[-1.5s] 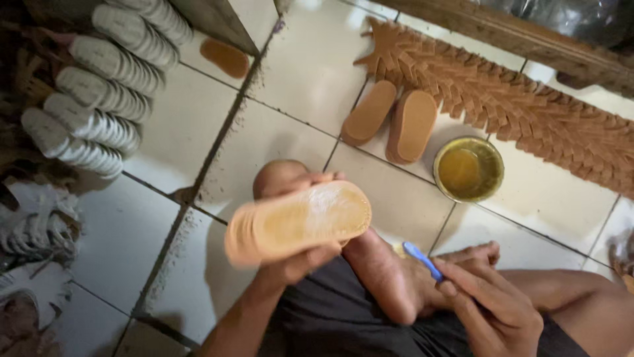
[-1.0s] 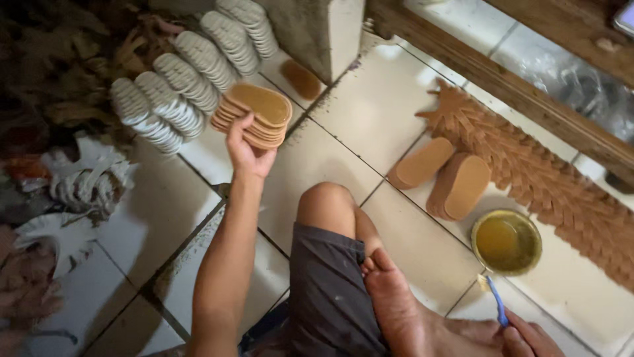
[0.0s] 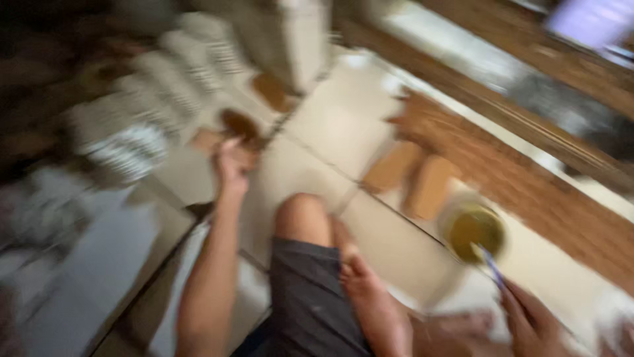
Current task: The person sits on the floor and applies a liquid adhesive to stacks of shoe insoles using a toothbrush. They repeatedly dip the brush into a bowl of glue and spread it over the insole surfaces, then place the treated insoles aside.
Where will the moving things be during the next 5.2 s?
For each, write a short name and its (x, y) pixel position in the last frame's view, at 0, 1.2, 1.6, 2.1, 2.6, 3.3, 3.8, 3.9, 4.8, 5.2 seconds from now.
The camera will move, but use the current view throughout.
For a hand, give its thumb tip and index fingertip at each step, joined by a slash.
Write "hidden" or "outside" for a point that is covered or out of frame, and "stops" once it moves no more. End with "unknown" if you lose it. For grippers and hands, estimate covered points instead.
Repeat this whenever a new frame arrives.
blue toothbrush: (491, 266) outside outside outside outside outside outside outside outside outside
stack of tan insoles: (226, 145) outside outside outside outside outside outside outside outside outside
left hand: (233, 136)/(231, 143) outside outside outside outside outside outside outside outside outside
right hand: (474, 275)/(471, 272) outside outside outside outside outside outside outside outside outside

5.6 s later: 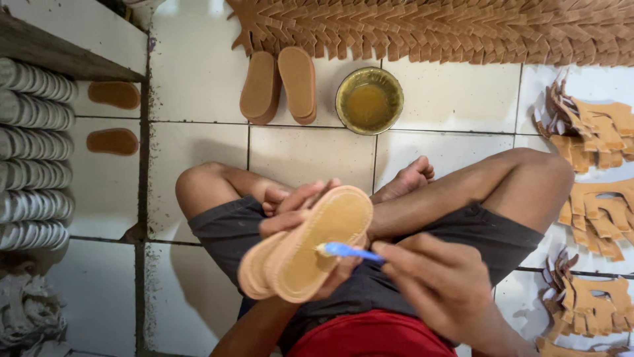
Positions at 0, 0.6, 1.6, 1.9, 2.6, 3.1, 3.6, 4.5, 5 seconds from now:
blue toothbrush: (351, 251) (375, 208) (298, 228) (355, 212) (396, 111) (357, 128) (344, 114) (553, 75) (361, 198)
stack of tan insoles: (307, 246) (286, 230) (280, 251) (260, 232) (94, 189) (190, 187) (305, 201) (283, 175) (328, 209)
tan insole: (322, 244) (303, 225) (300, 253) (280, 231) (102, 170) (113, 178) stops
tan insole: hidden hidden hidden hidden hidden hidden (309, 201) (292, 178) (337, 214)
left hand: (359, 243)/(311, 205) (335, 236)/(315, 190) (272, 280)/(313, 249) (246, 248)/(274, 216) (91, 172)/(95, 174) (167, 181)/(193, 174) (285, 219)/(333, 188) (268, 199)/(313, 156) (310, 236)/(361, 185)
right hand: (397, 266)/(389, 243) (407, 234)/(404, 212) (340, 233)/(324, 219) (378, 223)/(365, 203) (395, 119)/(388, 110) (357, 146)/(355, 131) (366, 135)/(359, 125) (554, 115)/(555, 99) (395, 203)/(384, 184)

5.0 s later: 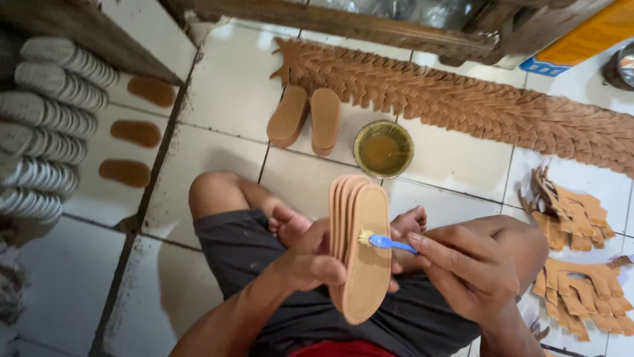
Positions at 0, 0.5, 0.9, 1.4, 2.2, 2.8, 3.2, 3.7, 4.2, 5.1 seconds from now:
blue toothbrush: (390, 243) (403, 258) (392, 234) (395, 254) (371, 271) (360, 284) (367, 267) (363, 322) (385, 284) (374, 252)
stack of tan insoles: (360, 248) (361, 280) (344, 253) (336, 273) (338, 257) (338, 289) (343, 281) (342, 257) (306, 266) (311, 283)
tan insole: (369, 254) (374, 282) (388, 239) (381, 247) (347, 243) (335, 300) (342, 277) (337, 248) (343, 234) (321, 253)
left hand: (344, 271)/(391, 232) (347, 307)/(395, 261) (382, 251)/(368, 210) (377, 266)/(343, 251) (366, 255)/(391, 203) (325, 341)/(371, 311) (339, 287)/(380, 276) (333, 274)/(372, 252) (354, 287)/(327, 233) (354, 282)/(303, 255)
right hand: (421, 254)/(418, 234) (432, 267)/(429, 252) (416, 265)/(419, 247) (424, 266)/(429, 247) (392, 287)/(391, 273) (399, 288)/(394, 270) (401, 281)/(398, 266) (399, 319)/(392, 298) (416, 300)/(416, 276) (395, 282)/(397, 259)

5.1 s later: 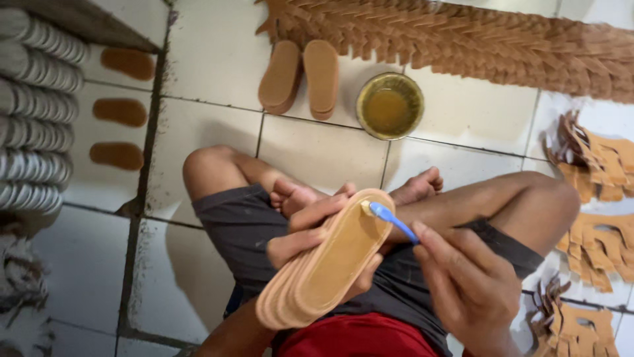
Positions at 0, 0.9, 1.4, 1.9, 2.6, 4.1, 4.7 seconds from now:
blue toothbrush: (394, 220) (412, 197) (414, 141) (394, 149) (355, 164) (396, 224) (411, 231)
stack of tan insoles: (327, 260) (247, 200) (125, 184) (87, 207) (319, 234) (360, 226) (336, 227)
tan insole: (344, 252) (255, 200) (122, 170) (95, 187) (105, 196) stops
tan insole: hidden hidden hidden hidden (321, 238) (367, 230) (348, 229)
left hand: (375, 254)/(317, 231) (238, 224)/(271, 168) (125, 185)/(125, 170) (90, 191)/(93, 191) (299, 221)/(352, 223) (340, 260)/(402, 196) (358, 269)/(379, 204)
right hand: (419, 250)/(421, 226) (431, 220)/(425, 202) (431, 164)/(420, 155) unknown

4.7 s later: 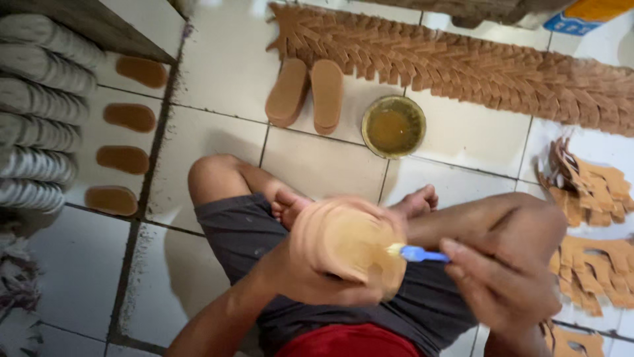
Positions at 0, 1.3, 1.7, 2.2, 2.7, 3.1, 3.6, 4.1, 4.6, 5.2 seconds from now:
blue toothbrush: (420, 255) (374, 289) (380, 291) (390, 326) (396, 303) (403, 247) (378, 268) (382, 240) (400, 272) (398, 192)
stack of tan insoles: (349, 248) (367, 249) (357, 282) (361, 256) (350, 241) (325, 291) (327, 285) (327, 281) (297, 236) (76, 261)
tan insole: (361, 250) (384, 242) (364, 292) (370, 264) (359, 246) (339, 288) (340, 280) (340, 275) (307, 231) (86, 236)
left hand: (369, 291)/(392, 227) (400, 264)/(383, 222) (337, 339)/(385, 271) (351, 294)/(388, 251) (350, 281)/(379, 240) (382, 287)/(312, 263) (378, 275)/(329, 258) (370, 271)/(323, 248) (328, 247)/(302, 209) (86, 240)/(88, 236)
right hand: (450, 255)/(456, 237) (406, 289)/(406, 274) (415, 289)/(409, 273) (419, 318)/(417, 301) (428, 305)/(425, 284) (428, 275)/(431, 253) (407, 284)/(411, 262) (404, 271)/(408, 249) (431, 294)/(422, 274) unknown

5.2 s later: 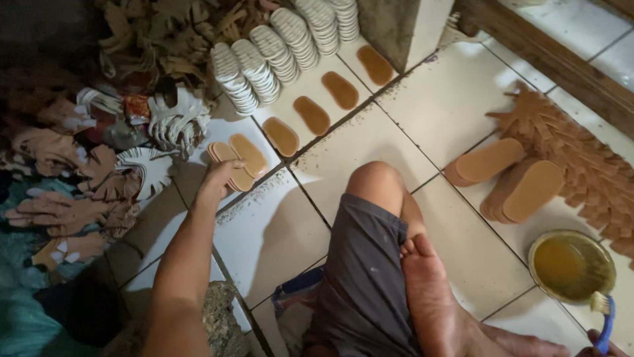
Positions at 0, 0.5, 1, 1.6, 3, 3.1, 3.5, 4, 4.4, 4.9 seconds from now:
blue toothbrush: outside (589, 303) (585, 307) (584, 274) outside outside outside outside outside outside
stack of tan insoles: (230, 167) (224, 162) (519, 338) (511, 334) outside outside outside outside outside outside
left hand: (248, 158)/(247, 155) (242, 154)/(239, 155) (523, 336)/(523, 334) (503, 344)/(536, 315) outside outside outside outside outside outside

